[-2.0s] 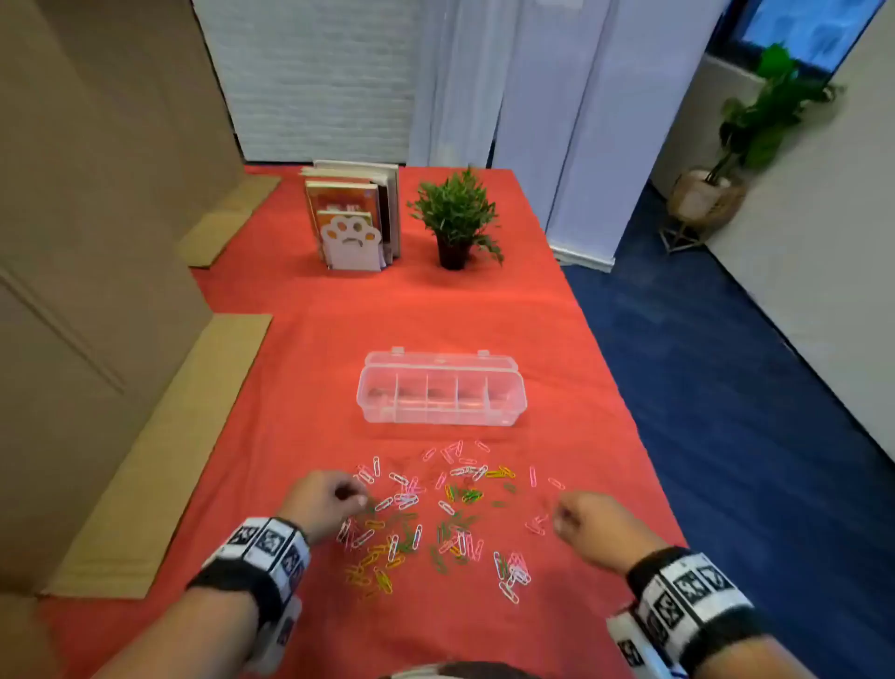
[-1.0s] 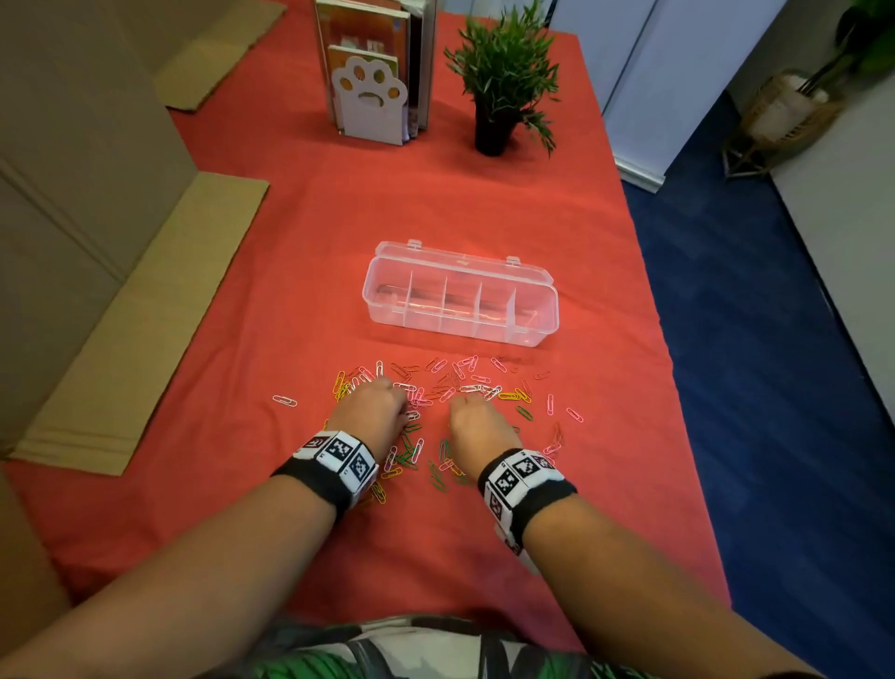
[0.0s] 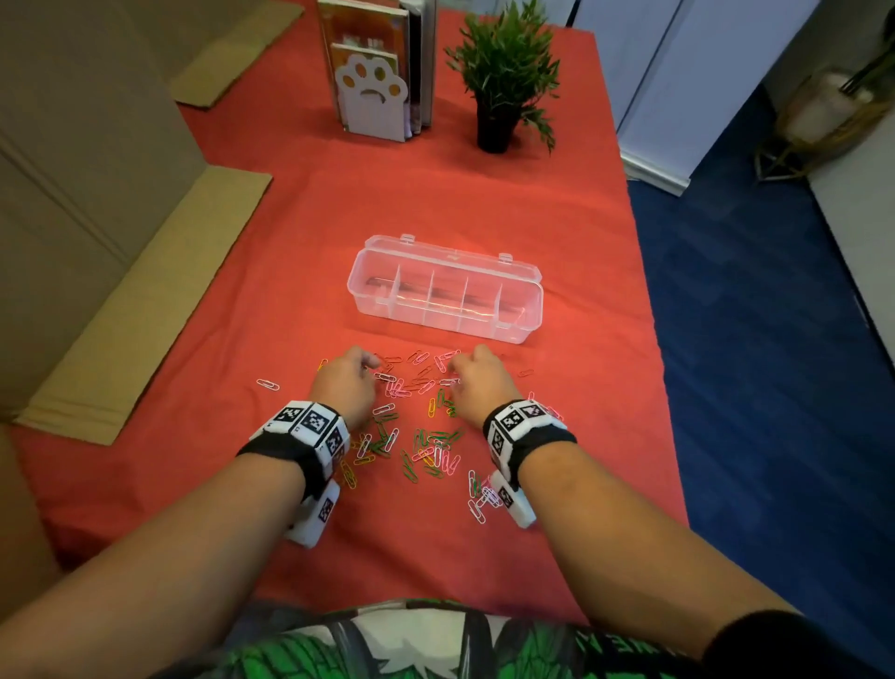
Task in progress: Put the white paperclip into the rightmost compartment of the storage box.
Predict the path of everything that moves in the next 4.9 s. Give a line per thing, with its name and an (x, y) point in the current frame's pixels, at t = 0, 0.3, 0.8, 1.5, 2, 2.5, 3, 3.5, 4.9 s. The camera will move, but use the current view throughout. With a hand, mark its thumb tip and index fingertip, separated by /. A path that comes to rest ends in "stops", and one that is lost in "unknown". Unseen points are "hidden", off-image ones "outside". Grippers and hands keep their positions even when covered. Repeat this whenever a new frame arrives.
left hand: (364, 377)/(378, 369) (355, 354)/(349, 366) (358, 351)/(356, 356) (349, 396)/(360, 399) (379, 411)/(381, 404) (359, 395)/(360, 396) (396, 422)/(395, 419) (388, 442)/(394, 428) (379, 408)/(366, 418)
right hand: (461, 384)/(455, 370) (471, 397)/(472, 392) (504, 385)/(504, 386) (505, 412)/(496, 407) (508, 414)/(501, 414) (488, 404)/(488, 405) (466, 446)/(468, 453) (458, 457)/(457, 439) (430, 411)/(423, 414)

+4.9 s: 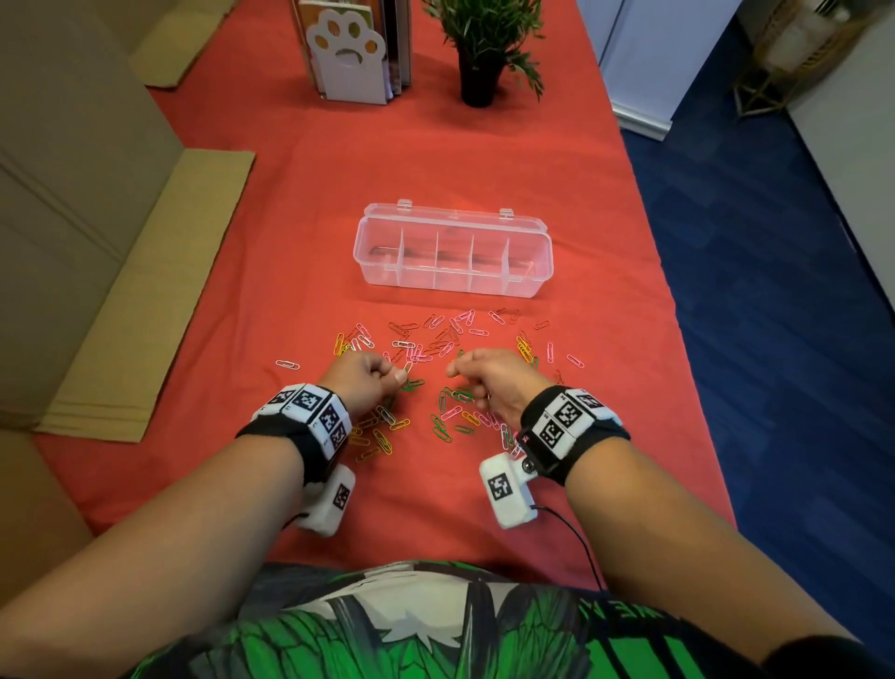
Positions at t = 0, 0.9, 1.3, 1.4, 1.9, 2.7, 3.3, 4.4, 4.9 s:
bunch of white paperclips: hidden (353, 362) hidden hidden hidden (353, 371) hidden (446, 299) (522, 266)
bunch of white paperclips: hidden hidden hidden hidden hidden (442, 352) (466, 362) (533, 343) (585, 288)
left hand: (404, 374)/(394, 384) (352, 347)/(364, 347) (382, 377)/(380, 373) (382, 376)/(381, 370) (388, 379)/(378, 378) (354, 351)/(360, 355) (402, 344)/(411, 335) (460, 277)/(468, 284) (529, 215)/(528, 219)
right hand: (456, 370)/(451, 372) (425, 344)/(422, 352) (418, 342)/(409, 336) (423, 342)/(418, 341) (464, 347)/(459, 351) (429, 340)/(426, 337) (463, 351)/(442, 341) (538, 337)/(523, 322) (602, 283)/(583, 272)

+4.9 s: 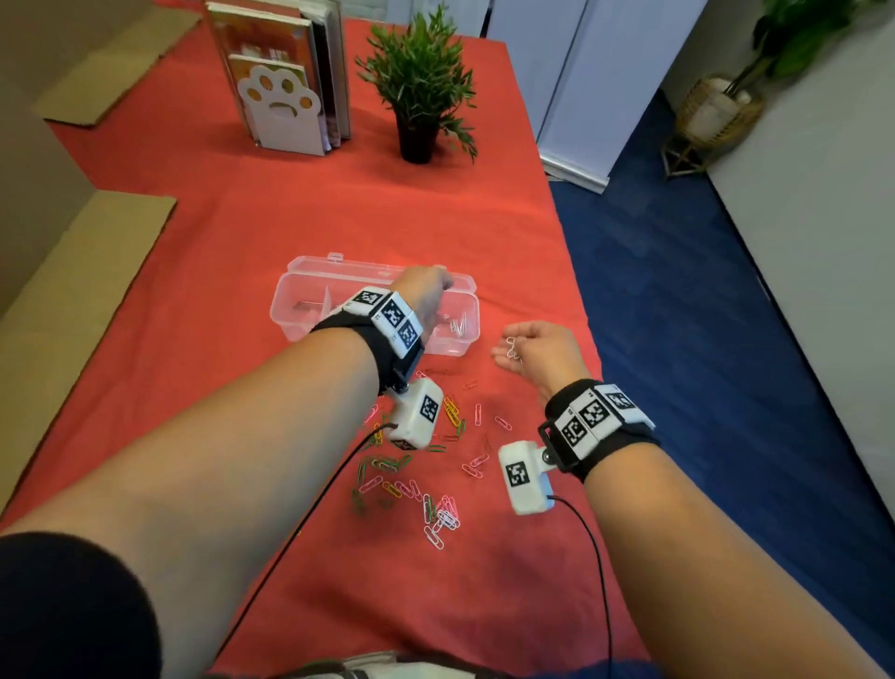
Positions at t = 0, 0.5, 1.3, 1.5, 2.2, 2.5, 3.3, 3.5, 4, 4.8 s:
bunch of white paperclips: (512, 349) (452, 324) stops
bunch of white paperclips: hidden hidden hidden hidden hidden hidden (208, 466) (211, 463) (219, 453) (232, 439)
left hand: (450, 282)/(452, 283) (322, 409)/(332, 403) (436, 541)/(438, 527) (431, 533)/(430, 526) (265, 434)/(285, 443) (195, 432)/(208, 404) (204, 438)/(211, 444) (239, 445)/(239, 457) (249, 460)/(246, 457) (231, 411)/(237, 415)
right hand: (523, 350)/(502, 339) (467, 327)/(449, 327) (481, 508)/(480, 505) (492, 512)/(477, 500) (445, 505)/(441, 495) (406, 461)/(387, 456) (291, 425)/(259, 401) (311, 418)/(281, 408) (352, 450)/(360, 437) (318, 405)/(313, 407)

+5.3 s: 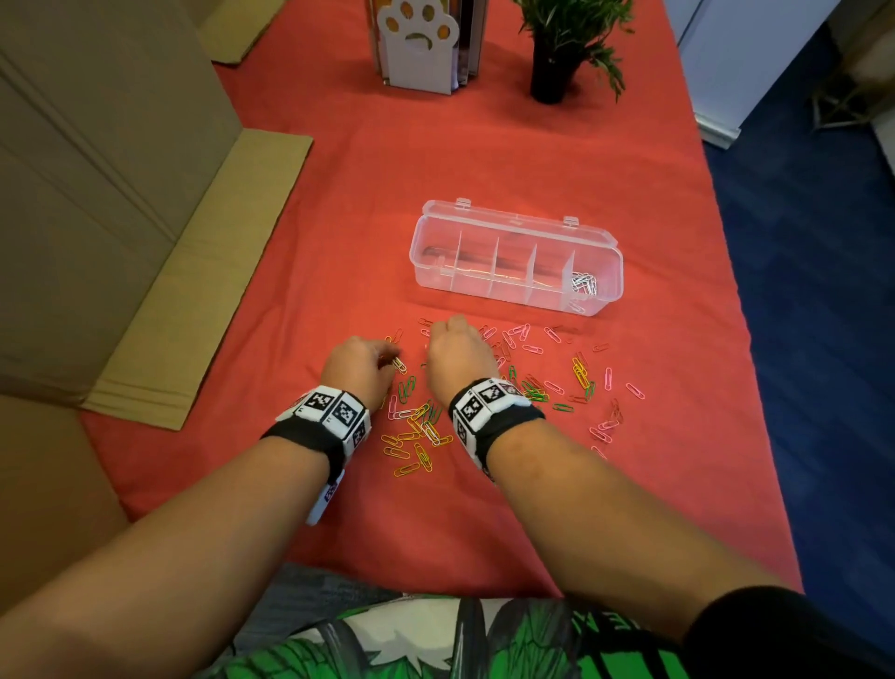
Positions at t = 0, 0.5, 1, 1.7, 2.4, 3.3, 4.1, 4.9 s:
bunch of white paperclips: (385, 375) (392, 377) (398, 379) hidden hidden (460, 399) (490, 431) hidden
left hand: (388, 363)/(398, 344) (405, 352)/(396, 355) (409, 345)/(415, 354) (407, 406)/(404, 411) (427, 400)/(441, 405) (480, 375)/(499, 375) (511, 412)/(530, 420) (633, 355)/(629, 355)
right hand: (442, 350)/(441, 334) (488, 357)/(475, 347) (481, 368)/(488, 363) (506, 384)/(505, 368) (536, 388)/(526, 376) (570, 397)/(576, 377) (575, 463)/(571, 445) (634, 369)/(641, 366)

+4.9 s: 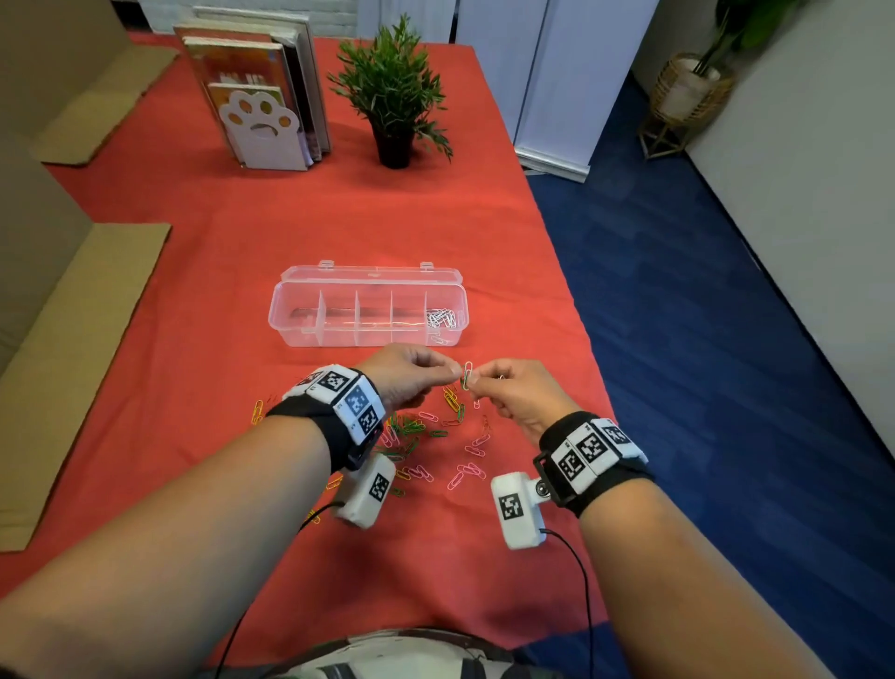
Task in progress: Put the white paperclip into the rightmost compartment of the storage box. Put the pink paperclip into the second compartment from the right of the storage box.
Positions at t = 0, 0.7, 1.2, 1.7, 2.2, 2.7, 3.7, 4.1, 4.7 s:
bunch of white paperclips: hidden hidden (511, 350) (473, 288) (441, 321) stops
white paperclip: (467, 374) (459, 372) (459, 372) (459, 372) (459, 372) (461, 357) hidden hidden hidden
left hand: (464, 375)/(460, 375) (421, 391)/(418, 388) (437, 287)/(441, 281) (354, 313)/(368, 302) (369, 440)/(376, 429) (351, 444)/(357, 433) (385, 486)/(362, 482) (382, 464)/(380, 461) (368, 452)/(375, 451)
right hand: (470, 387)/(471, 383) (493, 383)/(484, 370) (512, 359)/(499, 343) (473, 290)/(451, 278) (469, 375)/(473, 382) (467, 359)/(471, 361) (434, 474)/(420, 462) (450, 466)/(456, 472) (451, 473)/(438, 472)

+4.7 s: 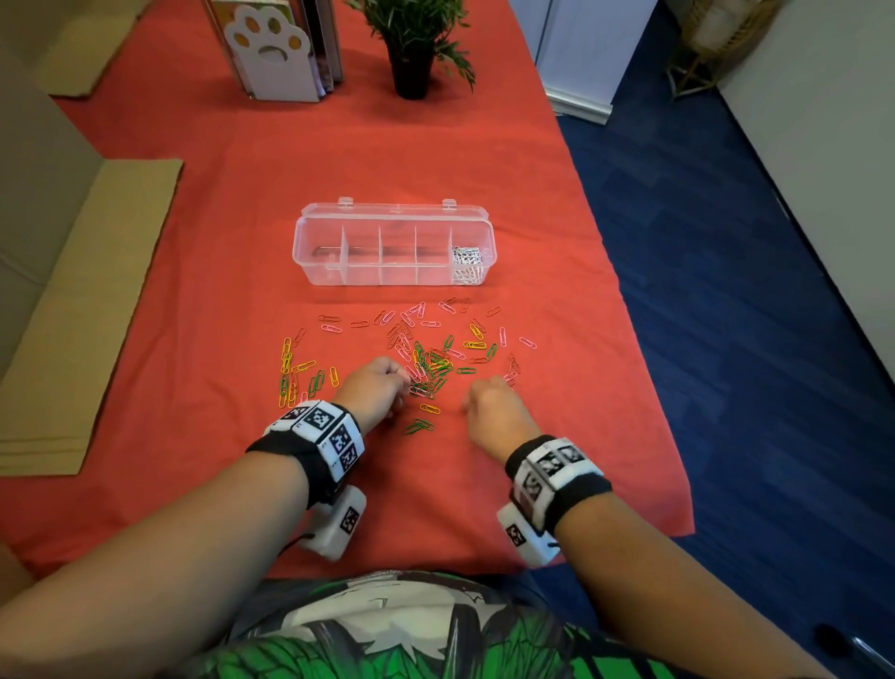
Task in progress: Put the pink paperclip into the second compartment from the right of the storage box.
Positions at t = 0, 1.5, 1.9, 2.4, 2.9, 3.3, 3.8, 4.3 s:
bunch of pink paperclips: hidden hidden hidden hidden (419, 376) (410, 374) (397, 370) (383, 365)
bunch of pink paperclips: hidden (558, 370) (541, 366) (522, 361) (540, 381) (535, 370) (529, 356) hidden
left hand: (400, 386)/(409, 384) (472, 395)/(486, 384) (501, 403)/(497, 393) (462, 375)/(469, 370) (418, 357)/(430, 354) (403, 366)/(406, 358) (401, 370)/(396, 378) (377, 360)/(398, 348)
right hand: (482, 407)/(468, 406) (556, 352)/(553, 355) (520, 384)/(514, 380) (522, 370)/(518, 361) (521, 368)/(522, 365) (510, 411)/(502, 394) (514, 337)/(514, 332) (501, 338)/(510, 324)

